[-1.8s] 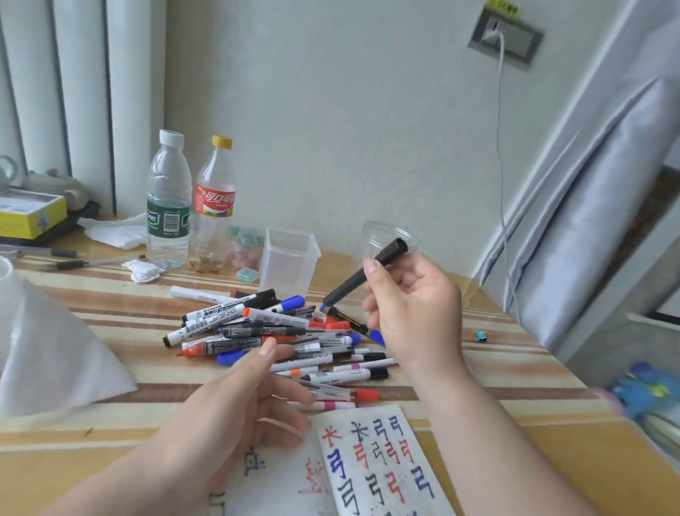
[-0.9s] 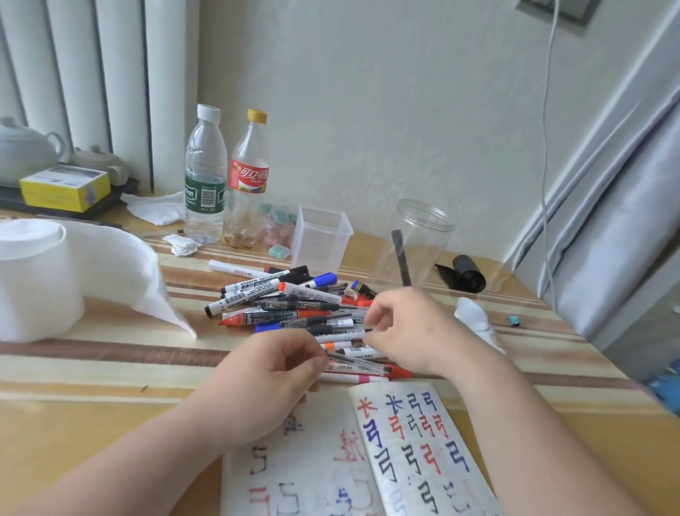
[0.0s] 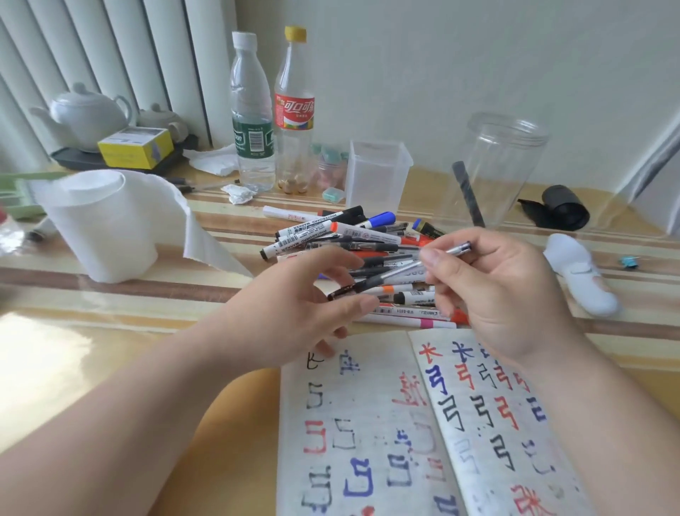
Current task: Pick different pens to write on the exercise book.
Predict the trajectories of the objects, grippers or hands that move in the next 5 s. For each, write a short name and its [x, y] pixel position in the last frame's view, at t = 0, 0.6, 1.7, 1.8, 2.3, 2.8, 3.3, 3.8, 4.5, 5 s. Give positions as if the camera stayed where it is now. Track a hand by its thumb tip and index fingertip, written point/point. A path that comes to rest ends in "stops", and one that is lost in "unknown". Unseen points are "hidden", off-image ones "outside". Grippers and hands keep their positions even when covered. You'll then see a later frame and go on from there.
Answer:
clear gel pen with black grip: [402, 270] [413, 266] [374, 300] [375, 300] [371, 303] [376, 300] [380, 294] [453, 264] [432, 277] [404, 274]
left hand: [378, 296]/[367, 271] [367, 294]/[358, 314] [321, 336]/[287, 322] [318, 338]/[290, 320] [321, 337]/[306, 314] [317, 336]/[286, 321] [318, 337]/[290, 318] [339, 332]/[368, 293] [347, 318]/[367, 293] [329, 312]/[367, 244]
right hand: [427, 254]/[425, 256] [370, 279]/[367, 281] [334, 323]/[338, 327] [334, 321]/[339, 327] [334, 327]/[335, 329] [335, 322]/[339, 327] [346, 320]/[348, 324] [405, 281]/[404, 279] [378, 292]/[382, 294] [365, 266]/[372, 290]

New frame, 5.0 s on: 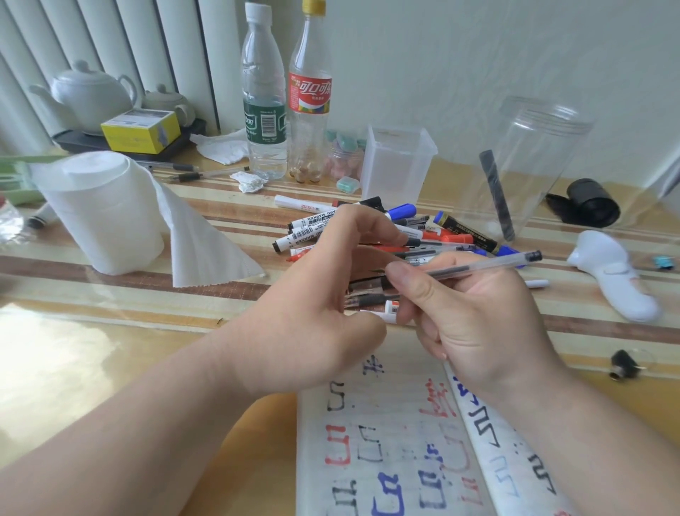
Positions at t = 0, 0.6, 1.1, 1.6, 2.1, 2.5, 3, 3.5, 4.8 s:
clear gel pen with black grip: [444, 275] [449, 273] [457, 261] [462, 257] [439, 259] [440, 255] [481, 106] [403, 161] [410, 169]
left hand: [353, 314]/[397, 239] [347, 314]/[386, 246] [393, 290]/[386, 268] [396, 273]/[375, 308] [391, 290]/[372, 313] [395, 303]/[394, 269] [396, 315]/[398, 311] [341, 288]/[365, 294] [361, 313]/[353, 300]
right hand: [396, 264]/[402, 291] [394, 253]/[408, 301] [423, 240]/[430, 289] [441, 243]/[438, 270] [454, 233]/[444, 247] [473, 228]/[469, 246] [502, 90]/[509, 91] [438, 146]/[437, 135] [395, 324]/[405, 328]

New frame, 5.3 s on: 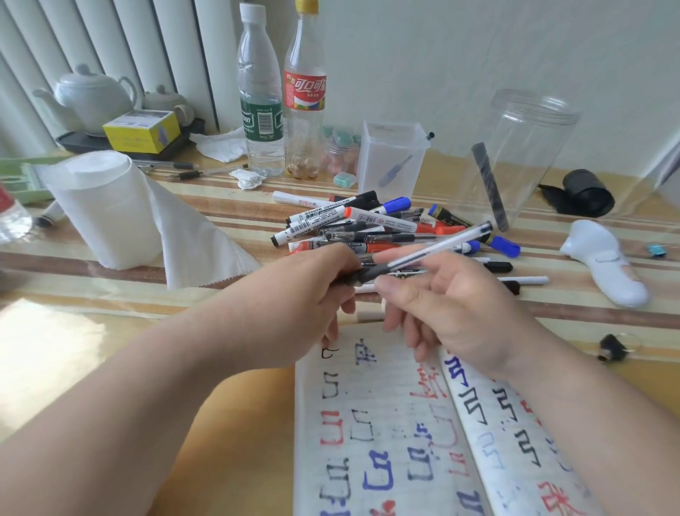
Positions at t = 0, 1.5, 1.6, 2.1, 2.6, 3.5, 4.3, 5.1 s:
clear gel pen with black grip: [416, 255] [406, 288] [407, 288] [406, 288] [410, 289] [418, 283] [461, 254] [435, 253]
left hand: [349, 280]/[348, 299] [346, 206]/[351, 264] [347, 206]/[353, 265] [353, 210]/[357, 269] [351, 210]/[355, 271] [352, 218]/[354, 272] [357, 297]/[383, 266] [387, 284]/[357, 304]
right hand: [382, 278]/[375, 268] [371, 306]/[374, 307] [373, 305]/[377, 306] [369, 305]/[375, 307] [377, 309]/[383, 310] [382, 300]/[387, 304] [412, 269]/[415, 273] [395, 258]/[405, 274]

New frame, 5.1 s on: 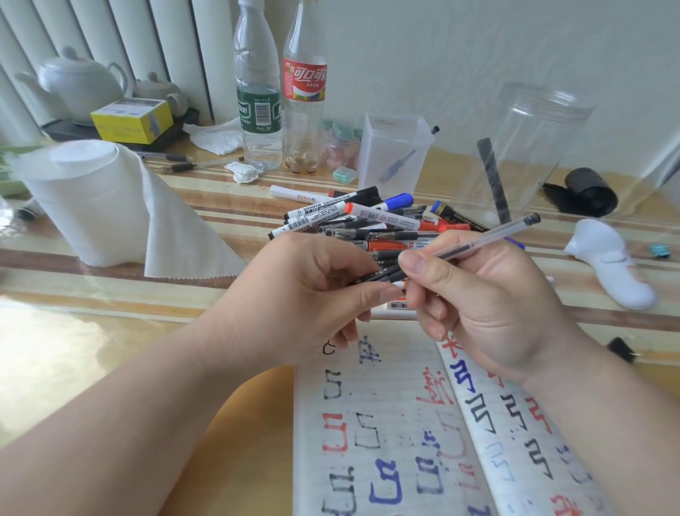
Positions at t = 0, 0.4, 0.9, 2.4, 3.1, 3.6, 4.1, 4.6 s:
clear gel pen with black grip: [448, 253] [445, 242] [475, 110] [394, 155] stops
clear gel pen with black grip: hidden hidden hidden [387, 257] [440, 214] [406, 245] [395, 294] [385, 294]
left hand: [392, 285]/[360, 306] [403, 279]/[382, 284] [350, 263]/[348, 269] [355, 264]/[358, 269] [377, 264]/[351, 305] [332, 237]/[303, 278] [316, 325]/[268, 310] [315, 319]/[272, 304]
right hand: [402, 258]/[413, 275] [465, 223]/[463, 229] [492, 86]/[490, 89] [387, 265]/[387, 250] [375, 239]/[362, 247] [364, 290]/[363, 289] [346, 318]/[346, 314] [340, 312]/[343, 315]

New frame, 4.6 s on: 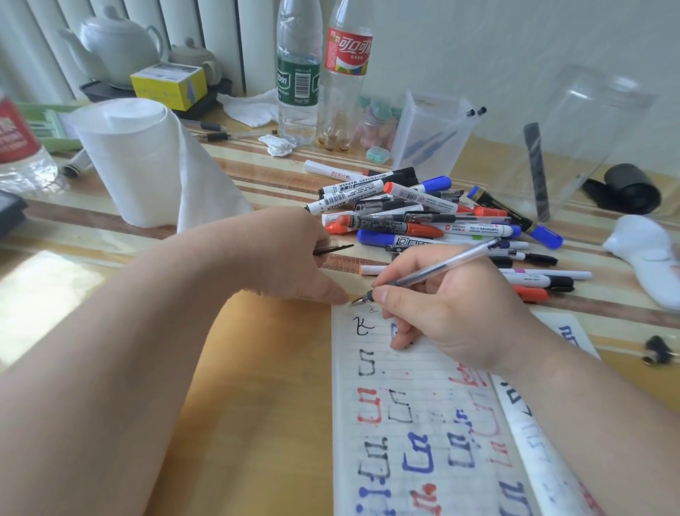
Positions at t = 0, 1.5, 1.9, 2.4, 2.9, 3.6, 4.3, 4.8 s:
clear gel pen with black grip: [427, 272] [486, 241] [607, 212] [552, 218] [516, 217] [559, 120] [447, 115] [447, 115]
left hand: [351, 293]/[310, 276] [350, 291]/[311, 270] [450, 264]/[418, 280] [445, 276]/[408, 299] [447, 264]/[401, 289] [422, 264]/[423, 222] [354, 252]/[392, 248] [349, 237]/[390, 242]
right hand: [378, 288]/[382, 291] [419, 254]/[419, 256] [524, 213]/[517, 212] [497, 234]/[495, 244] [454, 217]/[467, 252] [630, 94]/[635, 81] [457, 203]/[453, 201] [463, 238]/[463, 238]

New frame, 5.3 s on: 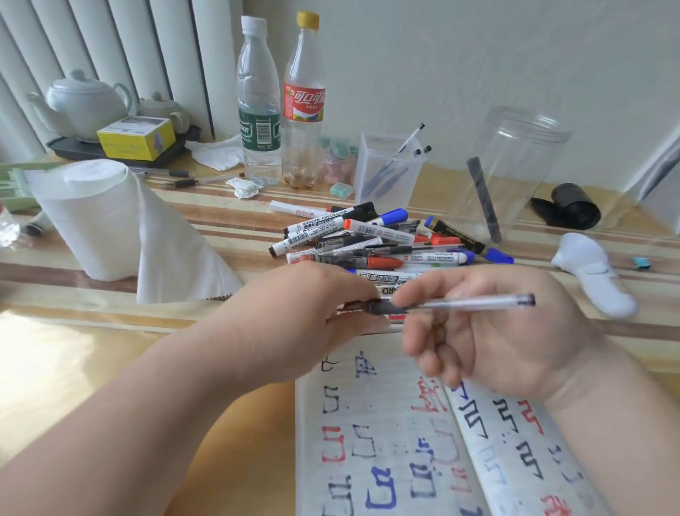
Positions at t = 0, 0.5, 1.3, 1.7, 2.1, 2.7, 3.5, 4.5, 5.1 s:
clear gel pen with black grip: [441, 305] [442, 262] [429, 301] [435, 293] [433, 295] [431, 296] [432, 296] [452, 291] [435, 272]
left hand: [391, 311]/[364, 315] [404, 303]/[339, 320] [367, 286]/[333, 309] [372, 287]/[342, 310] [374, 287]/[344, 310] [377, 288]/[353, 311] [378, 289]/[353, 312] [396, 326]/[361, 331] [386, 301]/[331, 307]
right hand: [450, 309]/[390, 307] [402, 277]/[393, 289] [388, 323]/[381, 321] [391, 314]/[393, 315] [388, 313]/[393, 318] [388, 314]/[395, 318] [388, 317]/[392, 318] [397, 307]/[401, 311] [427, 267]/[423, 279]

